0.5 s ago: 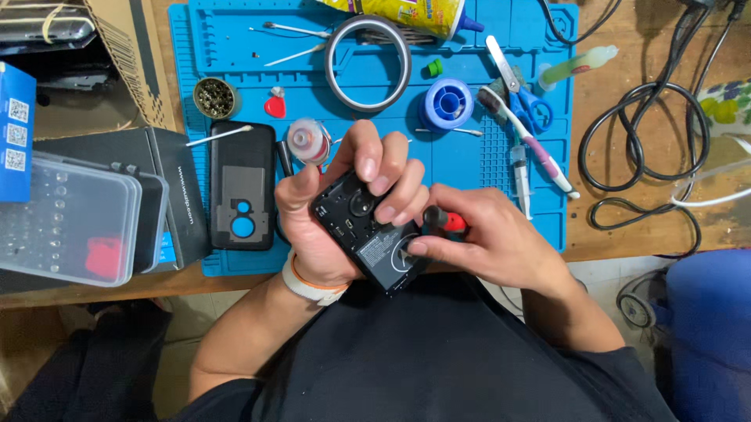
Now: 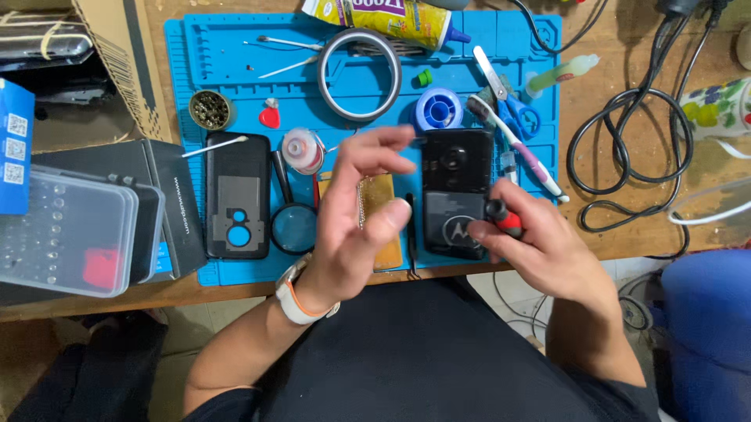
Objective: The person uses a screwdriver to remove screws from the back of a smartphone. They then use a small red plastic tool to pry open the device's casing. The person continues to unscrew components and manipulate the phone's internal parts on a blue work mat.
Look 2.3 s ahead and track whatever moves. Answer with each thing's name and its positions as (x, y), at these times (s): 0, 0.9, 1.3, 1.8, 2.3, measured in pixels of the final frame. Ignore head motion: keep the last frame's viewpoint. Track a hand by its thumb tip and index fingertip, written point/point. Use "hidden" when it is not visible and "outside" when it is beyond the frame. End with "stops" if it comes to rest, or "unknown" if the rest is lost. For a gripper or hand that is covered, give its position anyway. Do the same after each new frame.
red and black screwdriver: (503, 218) (490, 230) (560, 196) (511, 171) (489, 173)
left hand: (400, 206)/(407, 168) (421, 243)/(413, 231) (357, 168)/(350, 138) (375, 163)/(354, 147) (365, 160)/(364, 153)
right hand: (473, 231)/(499, 225) (468, 242)/(502, 244) (579, 211)/(514, 168) (497, 177)/(517, 158) (464, 177)/(479, 164)

